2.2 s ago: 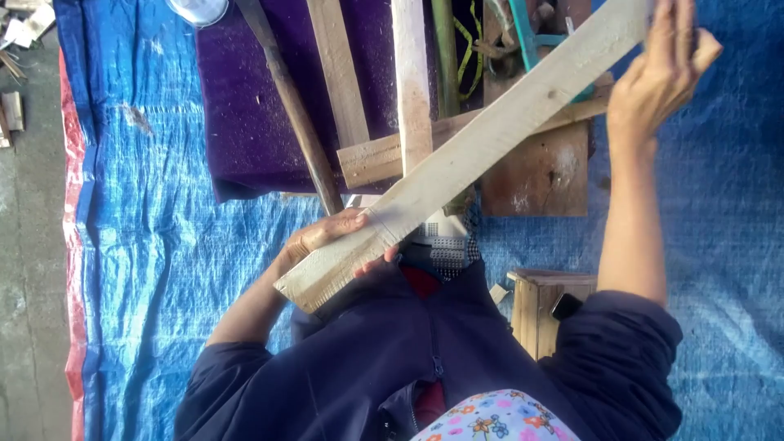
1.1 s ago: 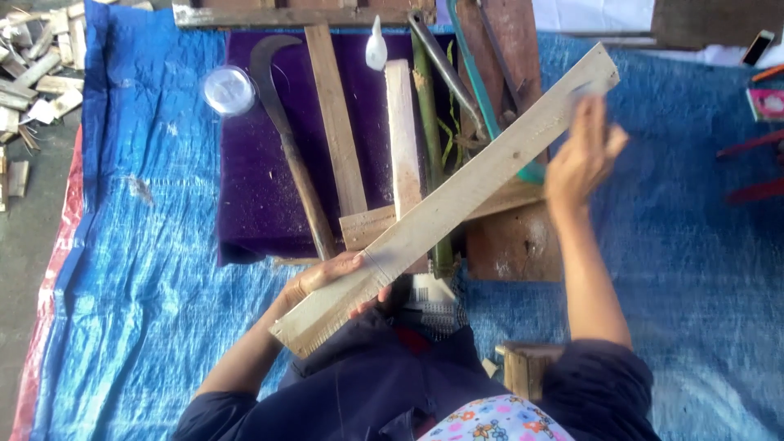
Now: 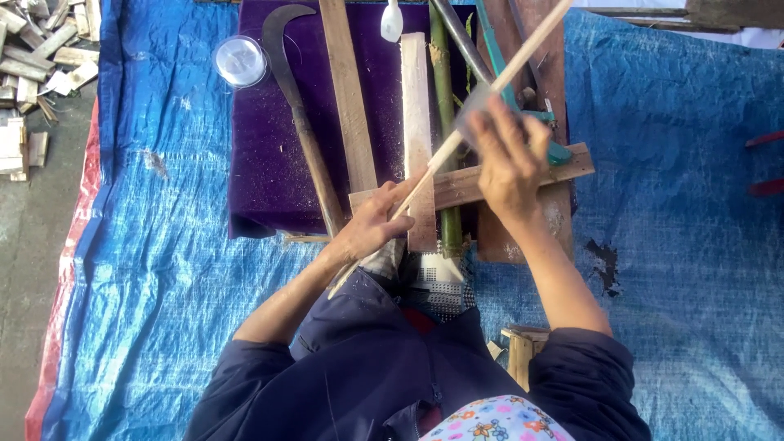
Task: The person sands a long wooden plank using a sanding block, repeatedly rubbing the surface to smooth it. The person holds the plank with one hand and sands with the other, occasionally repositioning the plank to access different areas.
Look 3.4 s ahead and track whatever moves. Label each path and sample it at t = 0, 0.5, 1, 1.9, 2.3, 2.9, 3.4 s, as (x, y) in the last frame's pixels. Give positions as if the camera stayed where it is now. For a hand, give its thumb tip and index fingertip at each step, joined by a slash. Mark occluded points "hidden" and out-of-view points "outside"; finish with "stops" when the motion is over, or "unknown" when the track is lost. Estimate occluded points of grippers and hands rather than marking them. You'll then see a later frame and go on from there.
long pale wooden plank: (453, 142) (471, 149) (501, 154) (543, 135) (546, 129) (567, 125) (571, 132)
folded red-brown sandpaper: (478, 113) (504, 108) (652, 47) (609, 104) (661, 113) (680, 150) (678, 164)
curved machete with wooden handle: (300, 119) (300, 119) (300, 119) (300, 119) (300, 119) (296, 123) (279, 115)
left hand: (412, 225)/(420, 177) (412, 232)/(426, 184) (399, 255)/(419, 208) (405, 223)/(395, 168) (400, 210)/(380, 179) (349, 240)/(360, 189) (308, 221)/(295, 172)
right hand: (483, 134)/(470, 113) (522, 111)/(503, 143) (656, 84)/(649, 46) (617, 114)/(609, 100) (664, 131)/(649, 113) (692, 157)/(678, 138) (693, 170)/(684, 150)

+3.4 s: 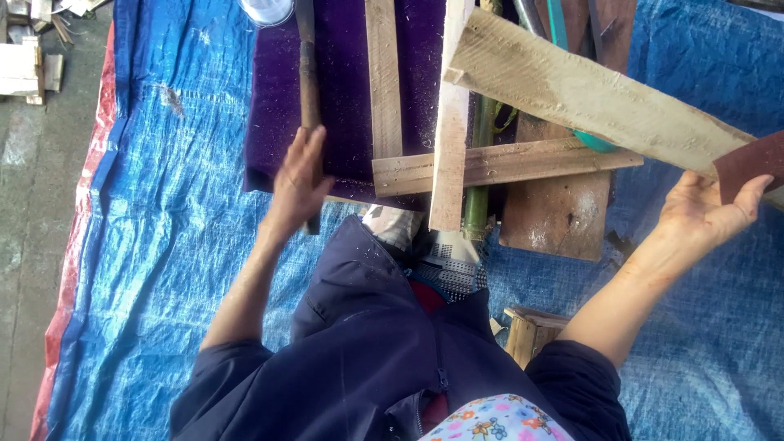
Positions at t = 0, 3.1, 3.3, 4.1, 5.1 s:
long pale wooden plank: (631, 114) (631, 196) (630, 201) (619, 189) (499, 129)
folded red-brown sandpaper: (751, 165) (725, 229) (719, 232) (730, 208) (566, 114)
round clear plastic container: (267, 6) hidden outside (412, 6) (412, 6)
right hand: (770, 175)/(761, 149) (729, 241)/(717, 227) (724, 243)/(706, 231) (734, 218)/(724, 206) (561, 134)/(561, 110)

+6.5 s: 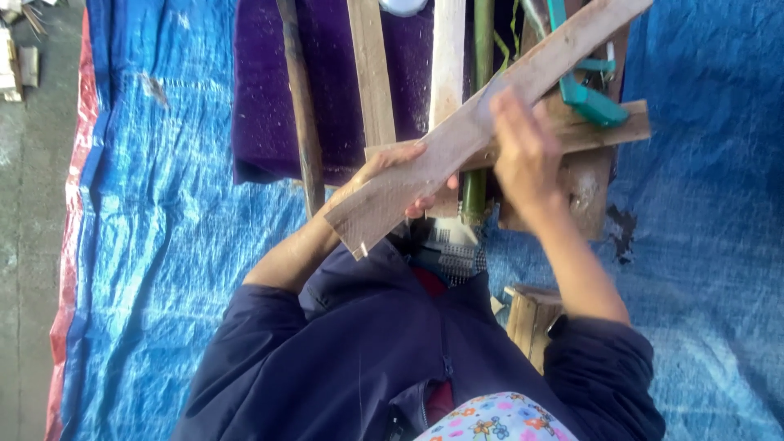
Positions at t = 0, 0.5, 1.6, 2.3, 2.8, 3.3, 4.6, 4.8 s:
long pale wooden plank: (488, 110) (486, 114) (484, 112) (488, 104) (485, 116) (495, 133) (494, 123) (492, 130)
folded red-brown sandpaper: (496, 100) (499, 108) (515, 79) (540, 56) (539, 79) (682, 34) (656, 25) (685, 11)
left hand: (424, 146)/(459, 146) (423, 148)/(457, 145) (429, 150)/(463, 152) (444, 120)/(494, 126) (421, 138)/(471, 149) (396, 167)/(447, 173) (374, 183)/(429, 179) (377, 188)/(431, 173)
right hand: (522, 113)/(500, 91) (514, 121)/(502, 96) (528, 105)/(515, 77) (538, 87)/(536, 49) (547, 78)/(548, 56) (687, 58)/(679, 12) (666, 45)/(669, 7) (684, 45)/outside

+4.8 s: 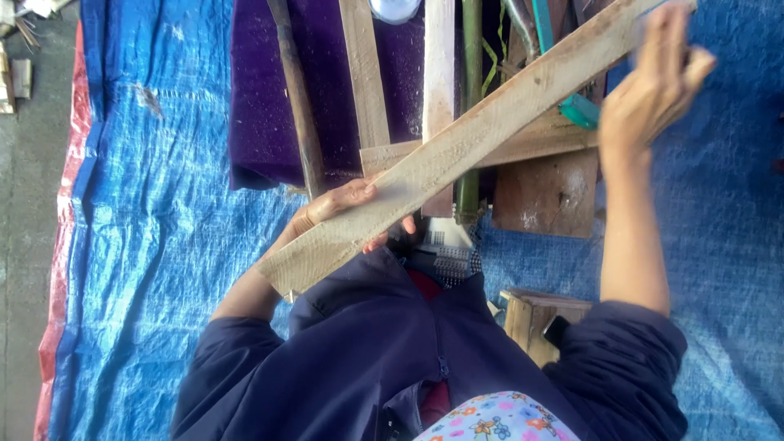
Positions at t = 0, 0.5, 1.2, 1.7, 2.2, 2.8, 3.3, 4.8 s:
long pale wooden plank: (478, 135) (473, 139) (487, 139) (488, 142) (487, 148) (478, 148) stops
folded red-brown sandpaper: (652, 25) (647, 31) (686, 44) (666, 47) (675, 38) (619, 47) (624, 37) (636, 25)
left hand: (370, 191)/(422, 178) (373, 196)/(422, 175) (380, 190)/(434, 178) (385, 197)/(430, 173) (387, 201)/(430, 181) (386, 200)/(427, 181) (388, 200)/(428, 176) (390, 206)/(430, 180)
right hand: (653, 56)/(651, 10) (639, 66)/(637, 21) (693, 60)/(684, 25) (638, 76)/(664, 36) (641, 77)/(628, 87) (593, 79)/(594, 90) (601, 61)/(600, 75) (612, 54)/(610, 77)

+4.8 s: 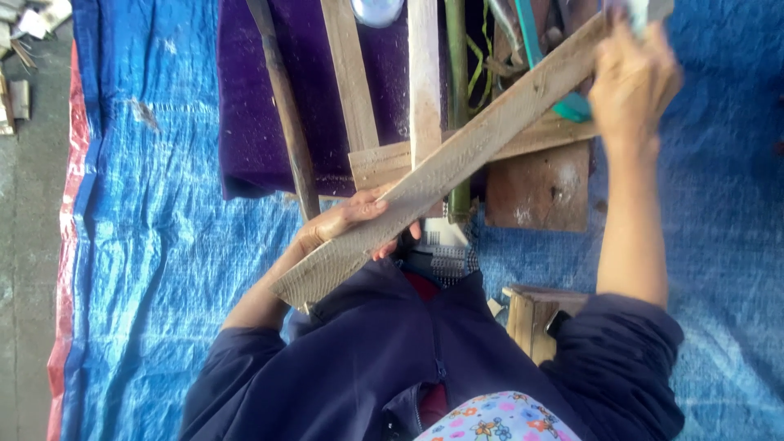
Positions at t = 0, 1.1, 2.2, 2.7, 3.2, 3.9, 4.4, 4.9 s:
long pale wooden plank: (472, 147) (461, 122) (443, 129) (436, 134) (432, 125) (437, 134) stops
folded red-brown sandpaper: (627, 15) (628, 34) (492, 92) (502, 77) (440, 147) (469, 117) (449, 136) (485, 98)
left hand: (385, 206)/(425, 179) (370, 185)/(421, 163) (387, 165)/(420, 141) (387, 170)/(428, 156) (388, 168)/(422, 144) (395, 157)/(434, 141) (397, 154)/(432, 140) (396, 152)/(432, 133)
right hand: (605, 45)/(604, 68) (618, 62)/(601, 73) (481, 130)/(471, 107) (488, 112)/(481, 89) (452, 157)/(435, 141) (452, 183)/(442, 160) (461, 140)/(447, 119) (467, 144)/(464, 132)

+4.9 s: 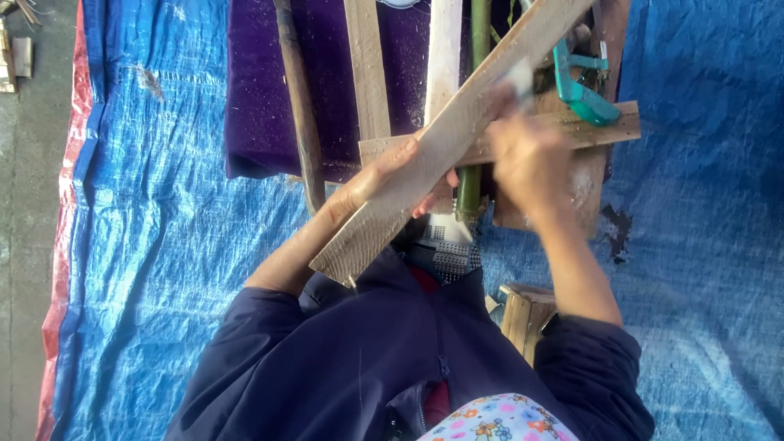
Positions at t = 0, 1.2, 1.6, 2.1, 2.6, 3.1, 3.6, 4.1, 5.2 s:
long pale wooden plank: (461, 119) (461, 118) (456, 108) (463, 114) (460, 115) (461, 124) (448, 120) (474, 127) (509, 113)
folded red-brown sandpaper: (512, 83) (509, 62) (475, 93) (512, 62) (511, 57) (528, 63) (624, 48) (611, 68) (596, 57)
left hand: (417, 135)/(454, 117) (420, 132)/(453, 116) (428, 126)/(452, 110) (427, 131)/(454, 118) (421, 127)/(459, 119) (415, 142)/(457, 138) (394, 131)/(450, 137) (417, 139)/(455, 179) (403, 184)/(446, 188)
right hand: (488, 132)/(487, 119) (493, 95)/(489, 105) (469, 119)/(472, 130) (485, 105)/(489, 113) (493, 100)/(497, 107) (522, 97)/(514, 117) (619, 69)/(617, 100) (609, 85)/(607, 71) (605, 71)/(584, 91)

